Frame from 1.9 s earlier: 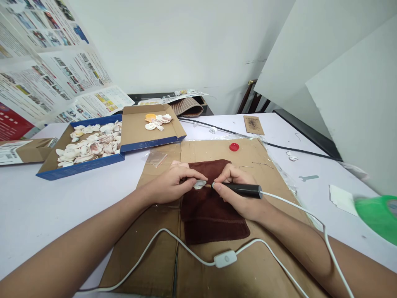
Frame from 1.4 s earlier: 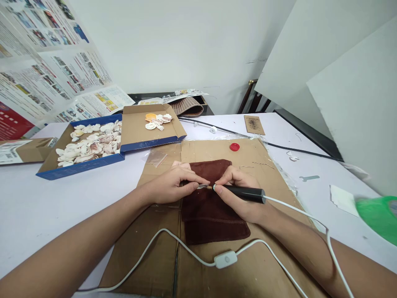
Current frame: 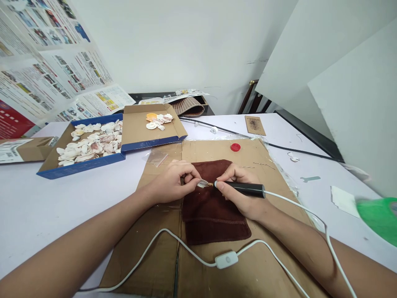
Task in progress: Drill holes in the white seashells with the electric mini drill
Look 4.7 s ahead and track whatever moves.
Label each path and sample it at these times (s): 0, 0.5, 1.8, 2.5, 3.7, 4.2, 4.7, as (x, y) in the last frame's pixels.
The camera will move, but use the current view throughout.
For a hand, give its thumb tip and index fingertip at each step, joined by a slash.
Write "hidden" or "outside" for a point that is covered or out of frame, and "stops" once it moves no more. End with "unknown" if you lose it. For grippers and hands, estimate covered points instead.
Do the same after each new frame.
black electric mini drill with white cord: (241, 188) (241, 187) (240, 187) (239, 206) (238, 204) stops
left hand: (198, 179)/(197, 184) (198, 179)/(198, 184) (196, 180)/(195, 184) (194, 179)/(192, 183) (195, 181)/(191, 183) (199, 180)/(190, 185) (199, 178)/(188, 186)
right hand: (215, 181)/(222, 185) (214, 182)/(222, 186) (212, 183)/(222, 185) (214, 195)/(218, 199) (215, 192)/(218, 195) (213, 193)/(218, 195) (211, 193)/(219, 192)

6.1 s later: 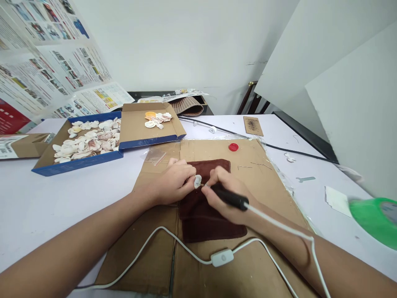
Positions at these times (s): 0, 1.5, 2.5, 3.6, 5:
black electric mini drill with white cord: (228, 196) (233, 179) (231, 177) (230, 196) (226, 214)
right hand: (204, 189)/(214, 190) (209, 176)/(219, 179) (205, 177)/(217, 180) (214, 191)/(213, 193) (211, 202)/(210, 205)

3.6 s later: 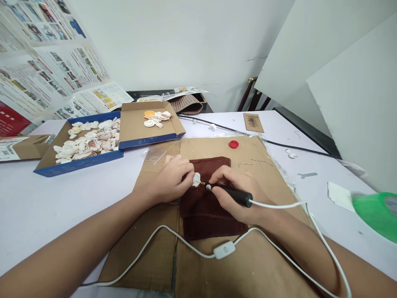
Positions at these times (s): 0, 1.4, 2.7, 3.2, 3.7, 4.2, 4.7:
black electric mini drill with white cord: (231, 194) (227, 212) (216, 161) (230, 174) (225, 203) (201, 184) (216, 157)
right hand: (215, 189)/(214, 191) (212, 200)/(211, 203) (200, 160)/(208, 169) (213, 169)/(217, 179) (210, 194)/(210, 201) (186, 183)/(194, 188) (204, 155)/(209, 165)

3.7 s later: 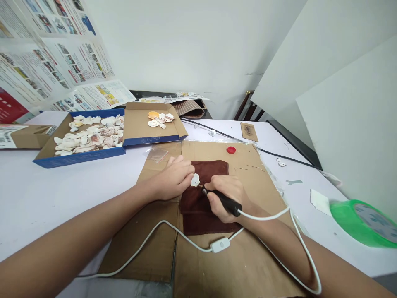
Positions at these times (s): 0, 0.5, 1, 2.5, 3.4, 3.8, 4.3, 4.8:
black electric mini drill with white cord: (223, 200) (202, 183) (217, 159) (214, 162) (223, 201) (205, 200) (220, 168) (230, 190)
right hand: (211, 192)/(210, 199) (188, 182)/(196, 186) (206, 156)/(210, 166) (199, 162)/(206, 169) (209, 190)/(217, 201) (193, 191)/(200, 199) (205, 162)/(216, 172) (213, 180)/(221, 190)

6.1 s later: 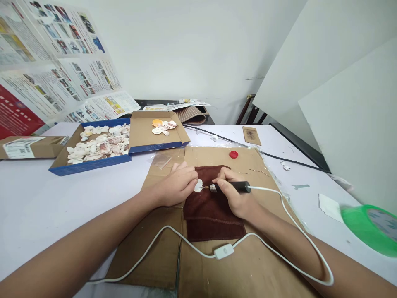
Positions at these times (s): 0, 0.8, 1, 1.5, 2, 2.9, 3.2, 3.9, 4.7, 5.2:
black electric mini drill with white cord: (232, 188) (227, 189) (235, 191) (222, 227) (216, 198) (235, 198) (232, 211) (223, 215) (233, 188) (236, 197)
right hand: (216, 178)/(223, 190) (209, 180)/(218, 190) (219, 181)/(223, 190) (210, 213)/(214, 221) (202, 189)/(213, 195) (219, 190)/(224, 196) (218, 202)/(221, 209) (211, 203)/(220, 209) (215, 180)/(222, 188) (221, 190)/(225, 196)

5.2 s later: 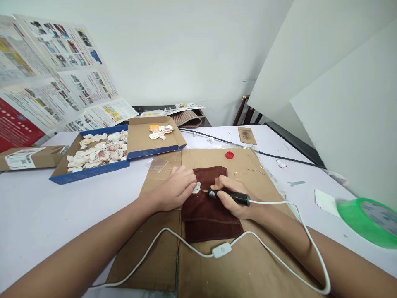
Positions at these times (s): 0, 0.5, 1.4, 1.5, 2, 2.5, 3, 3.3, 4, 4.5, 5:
black electric mini drill with white cord: (231, 196) (231, 201) (222, 222) (220, 224) (224, 189) (230, 191) (223, 218) (215, 201) (230, 193) (220, 223) (220, 192)
right hand: (216, 190)/(220, 196) (216, 194)/(219, 199) (210, 212)/(213, 219) (209, 212)/(213, 220) (207, 184)/(213, 189) (213, 186)/(217, 189) (210, 209)/(218, 212) (201, 196)/(210, 197) (213, 189)/(216, 190) (207, 215)/(214, 215) (204, 190)/(210, 190)

